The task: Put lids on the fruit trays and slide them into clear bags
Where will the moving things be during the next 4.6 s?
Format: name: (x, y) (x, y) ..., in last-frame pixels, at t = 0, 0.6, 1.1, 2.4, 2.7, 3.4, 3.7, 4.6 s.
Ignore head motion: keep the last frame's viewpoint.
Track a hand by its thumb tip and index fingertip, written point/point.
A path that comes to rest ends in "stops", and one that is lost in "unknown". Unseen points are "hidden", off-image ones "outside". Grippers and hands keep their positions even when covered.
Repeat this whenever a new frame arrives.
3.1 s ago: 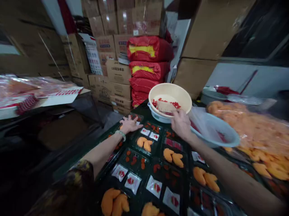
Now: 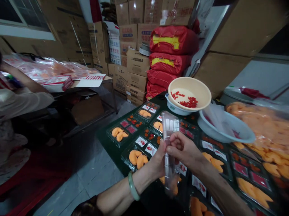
stack of clear plastic lids: (171, 151) (173, 156) (179, 156) (164, 152) (88, 132) (109, 125) (114, 127) (100, 121)
clear plastic lid: hidden hidden hidden (179, 144) (132, 116) (127, 130) (128, 127) (128, 127)
right hand: (165, 146)/(172, 142) (167, 150)/(177, 152) (173, 148)/(182, 153) (181, 141)/(184, 149) (149, 118)/(153, 120) (136, 133)/(137, 130) (136, 132)/(137, 125) (122, 141)/(132, 128)

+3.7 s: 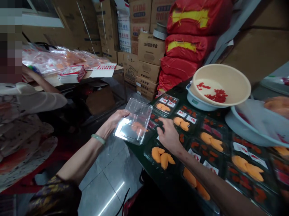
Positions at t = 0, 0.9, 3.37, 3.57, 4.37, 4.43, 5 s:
stack of clear plastic lids: (134, 121) (120, 114) (146, 112) (143, 113) (153, 122) (156, 123) (171, 135)
clear plastic lid: hidden hidden (201, 105) (188, 118) stops
left hand: (130, 114)/(131, 116) (113, 112)/(115, 112) (148, 117)/(146, 116) (142, 115)/(140, 114) (144, 118)/(148, 113) (146, 117)/(151, 113) (150, 127)/(173, 125)
right hand: (158, 128)/(158, 120) (143, 137)/(151, 123) (204, 107)/(208, 109) (198, 110)/(201, 113) (174, 118)/(178, 113) (176, 116)/(180, 112) (159, 146)/(166, 149)

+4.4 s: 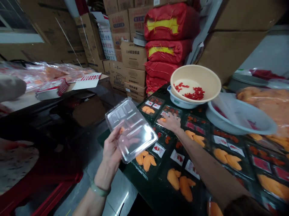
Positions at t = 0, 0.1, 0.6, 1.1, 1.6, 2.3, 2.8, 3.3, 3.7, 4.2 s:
stack of clear plastic lids: (131, 130) (135, 130) (146, 141) (139, 136) (136, 133) (102, 128) (108, 127) (101, 125) (110, 122) hidden
clear plastic lid: hidden hidden hidden hidden (123, 110) (150, 152) (148, 153) stops
left hand: (120, 127)/(126, 122) (122, 126)/(130, 121) (125, 137)/(148, 130) (130, 139)/(139, 129) (122, 136)/(121, 133) (92, 133)/(99, 125) (97, 130)/(105, 123) (91, 127)/(93, 121) (99, 125)/(96, 119) unknown
right hand: (159, 120)/(162, 115) (160, 119)/(164, 114) (134, 155)/(141, 157) (137, 151)/(136, 153) (125, 148)/(123, 154) (162, 157)/(166, 161) (159, 151)/(163, 143) (135, 165)/(144, 138) (131, 172)/(139, 147) (153, 156)/(156, 143)

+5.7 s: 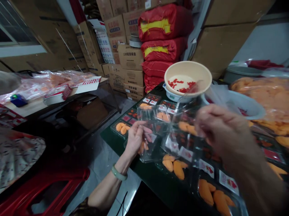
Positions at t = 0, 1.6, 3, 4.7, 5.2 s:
stack of clear plastic lids: (154, 132) hidden (148, 124) (177, 154) (171, 153)
clear plastic lid: (185, 129) (188, 117) stops
right hand: (196, 119)/(200, 123) (179, 124)/(188, 115) (144, 143)/(144, 147) unknown

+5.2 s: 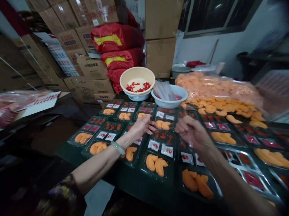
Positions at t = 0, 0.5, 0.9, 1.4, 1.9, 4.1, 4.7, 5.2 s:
clear plastic lid: (186, 126) (164, 119) stops
stack of clear plastic lids: hidden hidden hidden hidden hidden outside outside (202, 99)
left hand: (148, 117)/(152, 118) (157, 113)/(156, 112) (159, 115)/(162, 113) (160, 117)/(162, 115) (167, 99)/(171, 97) (211, 115)/(219, 118) (229, 92)/(226, 89) (195, 100)/(192, 100)
right hand: (185, 120)/(191, 127) (174, 120)/(176, 117) (171, 119)/(173, 119) (173, 110)/(175, 109) (190, 103)/(190, 106) outside outside (220, 94)/(222, 99)

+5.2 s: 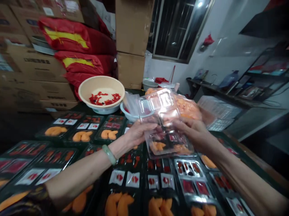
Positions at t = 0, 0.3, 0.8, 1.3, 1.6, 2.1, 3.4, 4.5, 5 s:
stack of clear plastic lids: (163, 123) (126, 133) (108, 212) (92, 211) (83, 189) (82, 180) (89, 157) (169, 118) (176, 108)
clear plastic lid: hidden hidden hidden hidden (151, 168) (159, 137) (159, 138) hidden hidden
left hand: (158, 125)/(156, 122) (130, 147)/(127, 130) (78, 179)/(119, 192) (85, 194)/(104, 177) (66, 173)/(98, 150) (58, 172)/(93, 145) (98, 151)/(99, 131) unknown
right hand: (176, 121)/(178, 124) (138, 158)/(142, 161) outside/(93, 215) (86, 208)/outside (146, 151)/(150, 155) (166, 133)/(167, 136) (162, 136)/(164, 133) (174, 128)/(173, 122) (190, 111)/(190, 114)

